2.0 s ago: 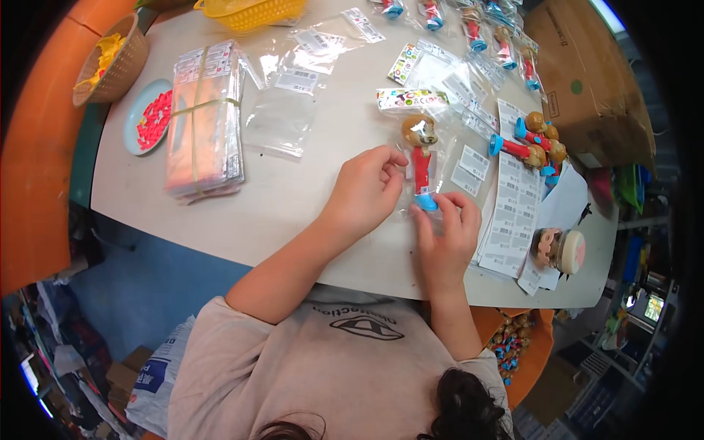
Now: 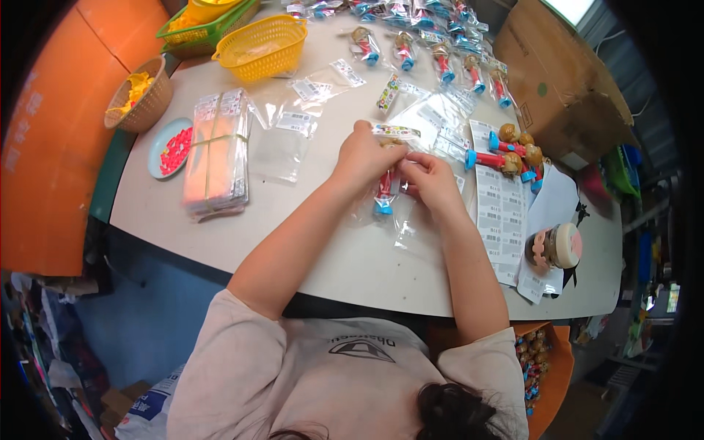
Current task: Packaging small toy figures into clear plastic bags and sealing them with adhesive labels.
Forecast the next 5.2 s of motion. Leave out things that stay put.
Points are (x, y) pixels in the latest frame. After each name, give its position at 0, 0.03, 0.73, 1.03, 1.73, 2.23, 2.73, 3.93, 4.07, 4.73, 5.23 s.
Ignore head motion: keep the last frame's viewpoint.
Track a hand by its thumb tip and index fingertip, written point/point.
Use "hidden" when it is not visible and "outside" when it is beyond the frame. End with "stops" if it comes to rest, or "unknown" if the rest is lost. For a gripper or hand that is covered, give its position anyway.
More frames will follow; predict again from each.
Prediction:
toy figure in a clear bag with colorful header: (387, 176) (387, 178) (392, 176) (397, 174) (408, 140) (386, 36) (395, 38) hidden hidden hidden hidden
red toy figure with gold head and blue base: (494, 162) (494, 162) (494, 162) (494, 162) (494, 162) (494, 162) (494, 162) (494, 162) (494, 162) (497, 168) (499, 188)
clear plastic bag with barcode label: (449, 183) (449, 183) (449, 183) (449, 183) (449, 183) (449, 183) (449, 183) (408, 184) (407, 184) (411, 185) (406, 179)
left hand: (404, 148)/(369, 132) (401, 148)/(369, 133) (402, 153)/(378, 129) (405, 150)/(380, 128) (414, 160)/(405, 147) (392, 43)/(380, 43) (429, 74)/(417, 57) (410, 247)/(409, 229) (409, 246)/(404, 233) (414, 241)/(411, 228) (413, 221)/(407, 215)
right hand: (400, 160)/(399, 155) (399, 159)/(398, 155) (405, 166)/(399, 155) (412, 159)/(402, 152) (435, 151)/(434, 140) (427, 191)/(424, 177) (558, 298)/(529, 239) (432, 243)/(438, 222) (468, 211)/(470, 210) (490, 159)/(491, 182) (496, 187)/(482, 193)

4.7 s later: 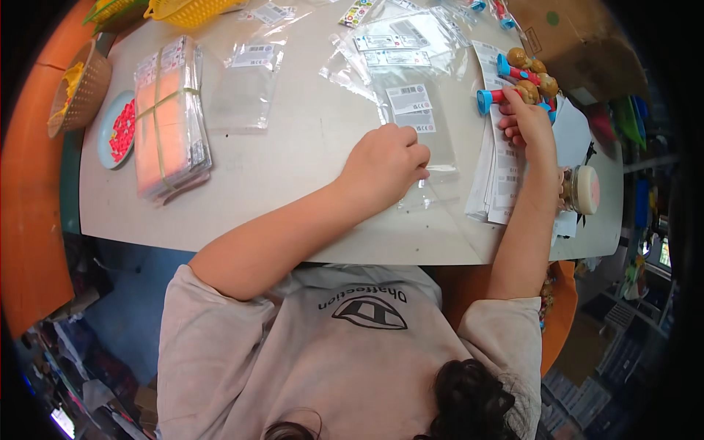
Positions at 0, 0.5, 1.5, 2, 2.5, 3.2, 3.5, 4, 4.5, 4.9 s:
red toy figure with gold head and blue base: (507, 97) (519, 123) (472, 130) (449, 181) (456, 171) (453, 177) (448, 174) (446, 176) (439, 175) (433, 172)
clear plastic bag with barcode label: (412, 114) (405, 107) (367, 106) (381, 107) (366, 116) (378, 102) (376, 105) (381, 119) (393, 112) (396, 106)
left hand: (420, 180)/(416, 165) (418, 157)/(409, 150) (414, 135)/(412, 126) (414, 155)/(414, 142) (421, 146)/(417, 140) (417, 139)/(414, 132) (415, 141)/(410, 133) (427, 156)/(426, 148) stops
right hand: (500, 86)/(500, 110) (516, 122)/(498, 126) (439, 152)/(459, 147) (463, 199)/(462, 173) (467, 190)/(468, 165) (467, 185)/(458, 182) (473, 180)/(458, 174) (471, 179)/(468, 168) (440, 200)/(456, 178) (435, 205)/(443, 174)

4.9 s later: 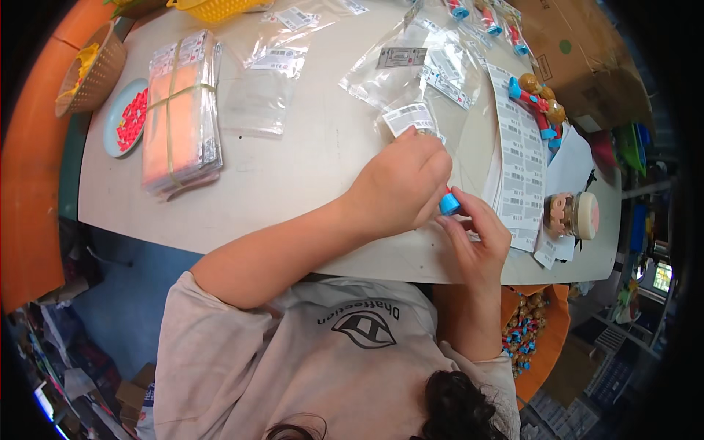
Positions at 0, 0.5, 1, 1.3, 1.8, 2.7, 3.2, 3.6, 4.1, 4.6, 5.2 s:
red toy figure with gold head and blue base: (442, 191) (414, 123) (425, 120) (417, 118) (414, 123) (419, 119) (410, 120) (415, 118) (420, 117) (422, 119) (423, 123)
clear plastic bag with barcode label: (410, 124) (416, 121) (426, 122) (423, 119) (421, 121) (426, 118) (418, 115) (421, 114) (427, 116) (429, 116) (426, 124)
left hand: (440, 178)/(441, 170) (440, 178)/(440, 168) (445, 202)/(445, 196) (441, 202)/(447, 192) (440, 207)/(446, 194) (442, 207)/(444, 192) (434, 201)/(445, 190) (433, 203)/(437, 194) (437, 203)/(440, 192) (432, 205)/(439, 195) outside
right hand: (441, 224)/(451, 194) (440, 194)/(459, 159) (445, 182)/(454, 157) (459, 191)/(454, 182) (457, 195)/(440, 192) (471, 185)/(455, 184) (456, 184)/(438, 181) (454, 183)/(438, 179) (449, 185)/(432, 185) (457, 181)/(441, 177) (456, 183)/(442, 185)

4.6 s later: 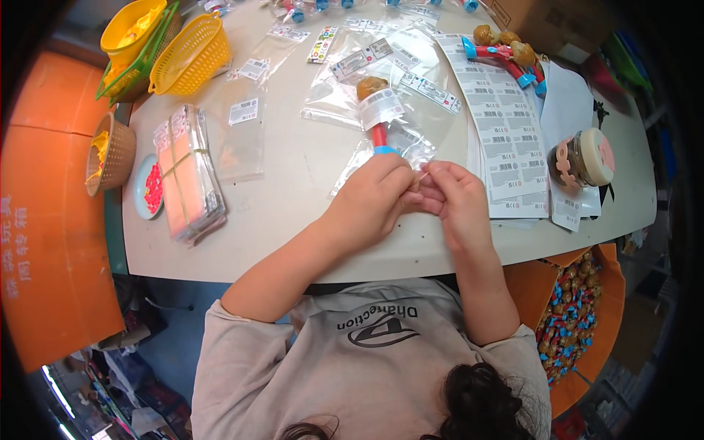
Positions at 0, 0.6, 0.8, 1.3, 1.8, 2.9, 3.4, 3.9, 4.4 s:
red toy figure with gold head and blue base: (377, 119) (385, 122) (383, 126) (384, 123) (390, 126) (394, 117) (392, 115) (388, 121) (375, 118)
clear plastic bag with barcode label: (383, 113) (389, 121) (388, 123) (389, 121) (394, 123) (397, 110) (393, 109) (385, 116) (374, 114)
left hand: (412, 197)/(412, 186) (150, 48)/(159, 48) (171, 57)/(164, 64) (356, 189)/(359, 139) (393, 163)/(364, 134) (401, 181)/(390, 152) (392, 144)/(396, 148) (392, 152)/(395, 160) (385, 154)/(386, 163)
right hand: (435, 166)/(420, 167) (436, 168)/(424, 175) (435, 174)/(423, 179) (439, 173)/(425, 177) (447, 171)/(433, 176) (418, 172)/(433, 155) (402, 164)/(424, 141) (407, 162)/(420, 148) (399, 159)/(408, 146)

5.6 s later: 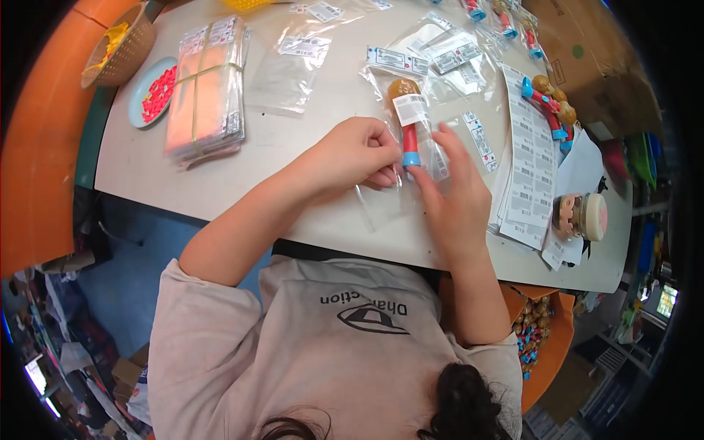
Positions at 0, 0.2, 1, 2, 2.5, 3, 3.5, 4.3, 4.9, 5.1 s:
red toy figure with gold head and blue base: (408, 122) (392, 113) (386, 109) (386, 121) (371, 119) (359, 115) (358, 113) (364, 115) (368, 111) (368, 110)
clear plastic bag with barcode label: (410, 115) (392, 109) (387, 104) (387, 115) (373, 115) (361, 110) (359, 108) (365, 109) (371, 105) (371, 105)
left hand: (401, 152)/(396, 157) (395, 150)/(392, 155) (362, 186)/(390, 163) (352, 190)/(358, 178) (348, 179)/(344, 173) (346, 174)/(345, 173) (344, 177)/(344, 170) (345, 175)/(345, 170) (352, 156)/(348, 153) (347, 160)/(341, 157)
right hand: (427, 166)/(444, 141) (424, 163)/(425, 143) (435, 178)/(406, 163) (416, 196)/(418, 195) (420, 184)/(423, 179) (416, 170)/(414, 165) (410, 173)/(402, 164) (402, 173)/(392, 173) (407, 165)/(397, 168) (406, 162)/(403, 166)

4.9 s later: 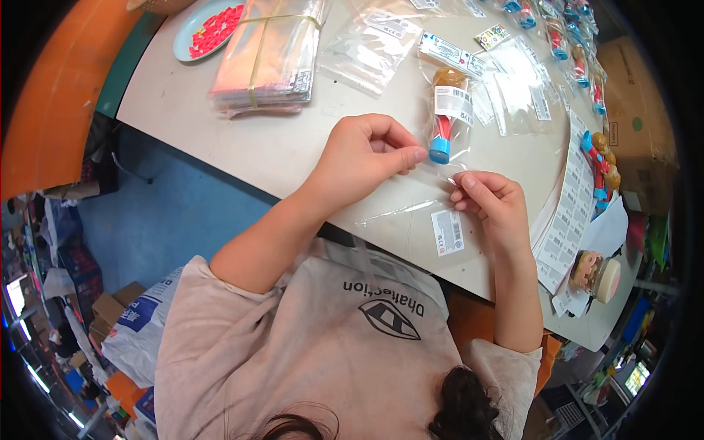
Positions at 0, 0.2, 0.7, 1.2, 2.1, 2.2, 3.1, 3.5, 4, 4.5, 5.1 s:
left hand: (420, 156)/(415, 151) (414, 158)/(406, 152) (420, 150)/(408, 126) (414, 147)/(410, 136) (416, 133)/(412, 126) (415, 133)/(410, 123) (420, 140)/(418, 124) (419, 150)/(413, 127) (418, 152)/(409, 129) (415, 140)/(409, 139) (411, 133)/(404, 125)
right hand: (467, 180)/(455, 179) (466, 177)/(460, 179) (462, 175)/(460, 157) (467, 168)/(456, 172) (470, 171)/(457, 176) (470, 172)/(456, 175) (476, 169)/(463, 162) (481, 168)/(481, 146) (476, 167)/(471, 158) (472, 170)/(469, 165) (467, 169)/(464, 166)

